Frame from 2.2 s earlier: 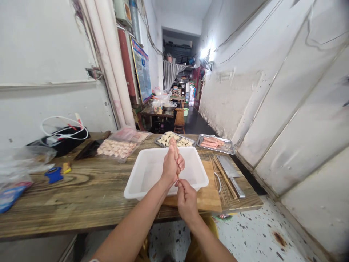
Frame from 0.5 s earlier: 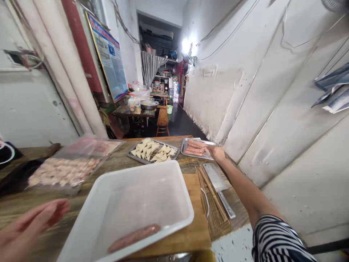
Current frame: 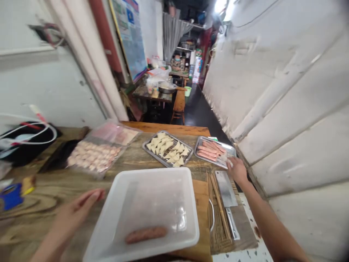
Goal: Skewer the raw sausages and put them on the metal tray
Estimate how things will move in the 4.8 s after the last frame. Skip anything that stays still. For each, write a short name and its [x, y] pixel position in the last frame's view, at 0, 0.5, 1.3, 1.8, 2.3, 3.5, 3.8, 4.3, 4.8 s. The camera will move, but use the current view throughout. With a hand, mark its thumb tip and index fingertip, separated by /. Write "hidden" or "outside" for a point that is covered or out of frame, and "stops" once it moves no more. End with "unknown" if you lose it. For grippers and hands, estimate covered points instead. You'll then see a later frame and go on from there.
raw pink sausage: [146, 234] [146, 234] [147, 232] [152, 223] [152, 211] [153, 181] [151, 179] [149, 184] [146, 184]
thin bamboo skewer: hidden hidden hidden hidden hidden [157, 250] [150, 245] [152, 240] [143, 247]
left hand: [99, 192]/[101, 193] [93, 206]/[100, 206] [153, 230]/[146, 233] [157, 235]/[147, 236] [157, 228]/[151, 224] [148, 172]/[155, 178] [149, 174]/[154, 181] [144, 175]/[147, 183] [139, 175]/[144, 180]

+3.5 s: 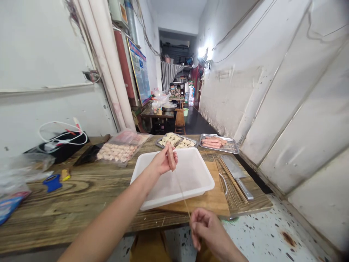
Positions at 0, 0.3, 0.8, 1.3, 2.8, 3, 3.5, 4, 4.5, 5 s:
thin bamboo skewer: [183, 195] [177, 188] [179, 182] [173, 184] [176, 184] stops
left hand: [168, 145]/[174, 148] [169, 148]/[173, 151] [165, 147]/[169, 150] [162, 145]/[166, 147] [159, 143]/[164, 144] [160, 142]/[165, 142] [163, 141]/[168, 141] [164, 140]/[170, 141] stops
right hand: [189, 224]/[193, 223] [178, 210]/[177, 207] [184, 205]/[178, 200] [185, 215]/[178, 198] [187, 211]/[180, 199] [187, 211]/[180, 198] [186, 208]/[179, 196] [183, 206]/[175, 199] [181, 204]/[173, 197] [180, 204]/[172, 196]

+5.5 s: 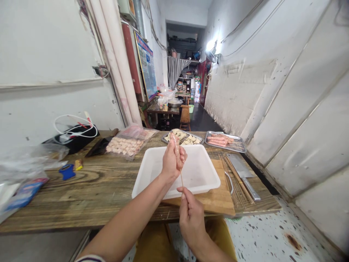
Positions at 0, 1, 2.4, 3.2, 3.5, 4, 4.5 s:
raw pink sausage: [177, 154] [176, 159] [181, 162] [176, 160] [178, 164] [178, 165] [183, 167]
thin bamboo skewer: [182, 180] [181, 184] [184, 183] [180, 187] [182, 190] [182, 190] [184, 188]
left hand: [172, 138]/[180, 140] [171, 139]/[179, 141] [176, 143]/[184, 146] [171, 141]/[178, 141] [173, 143]/[180, 145] [172, 144]/[180, 146] [179, 148]/[184, 146]
right hand: [184, 196]/[176, 189] [183, 197]/[175, 197] [184, 188]/[176, 190] [183, 198]/[176, 195] [184, 205]/[177, 200] [182, 202]/[175, 199] [185, 197]/[178, 196]

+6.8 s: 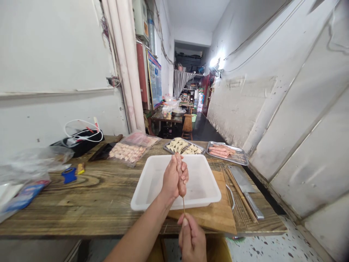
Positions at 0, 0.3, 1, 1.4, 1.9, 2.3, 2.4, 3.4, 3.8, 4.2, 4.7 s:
thin bamboo skewer: [184, 205] [183, 205] [181, 205] [180, 204] [181, 203] [181, 203] [181, 203] [186, 200] [186, 194] [186, 190] [189, 194]
left hand: [175, 154]/[182, 158] [177, 154]/[183, 157] [175, 153]/[180, 154] [174, 152]/[180, 152] [173, 152]/[180, 153] [173, 154]/[181, 154] [173, 154]/[181, 154] [179, 155]/[188, 154] [175, 152]/[181, 152] [179, 155]/[184, 158] [178, 154]/[186, 151]

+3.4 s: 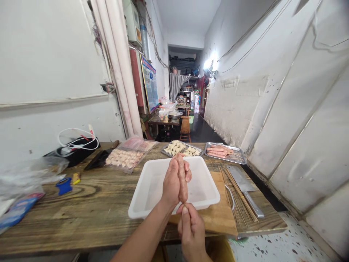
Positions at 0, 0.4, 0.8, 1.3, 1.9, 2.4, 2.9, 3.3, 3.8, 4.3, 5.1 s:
raw pink sausage: [182, 180] [177, 176] [178, 175] [179, 173] [180, 174] [176, 181] [175, 189] [177, 188] [178, 185] [179, 184] [182, 186]
thin bamboo skewer: [184, 204] [184, 198] [184, 194] [187, 198] [189, 198] [181, 205] [179, 215] [181, 215] [182, 217] [183, 217] [185, 213]
left hand: [175, 159]/[183, 157] [170, 156]/[177, 155] [175, 159]/[181, 162] [174, 158]/[182, 155] [174, 159]/[179, 154] [169, 159]/[178, 161] [170, 162]/[179, 166] [173, 161]/[181, 164] [174, 159]/[182, 162] [174, 159]/[183, 162] [178, 161]/[186, 165]
right hand: [184, 208]/[177, 217] [186, 201]/[181, 205] [185, 195]/[181, 202] [188, 201]/[183, 208] [191, 201]/[184, 206] [182, 209]/[174, 214] [179, 221]/[171, 226] [181, 227]/[173, 232] [183, 229]/[173, 239] [185, 228]/[176, 237] [186, 217]/[178, 226]

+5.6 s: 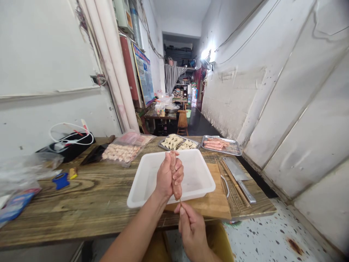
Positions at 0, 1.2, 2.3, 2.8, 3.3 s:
raw pink sausage: [175, 177] [176, 178] [168, 165] [164, 163] [162, 162]
thin bamboo skewer: [180, 202] [181, 204] [174, 186] [171, 181] [169, 182]
left hand: [169, 151]/[177, 155] [173, 155]/[180, 159] [164, 151]/[171, 154] [153, 139]/[163, 147] [152, 138]/[158, 140]
right hand: [182, 209]/[174, 218] [183, 210]/[175, 220] [176, 188]/[172, 197] [172, 183]/[167, 190] [170, 182]/[165, 191]

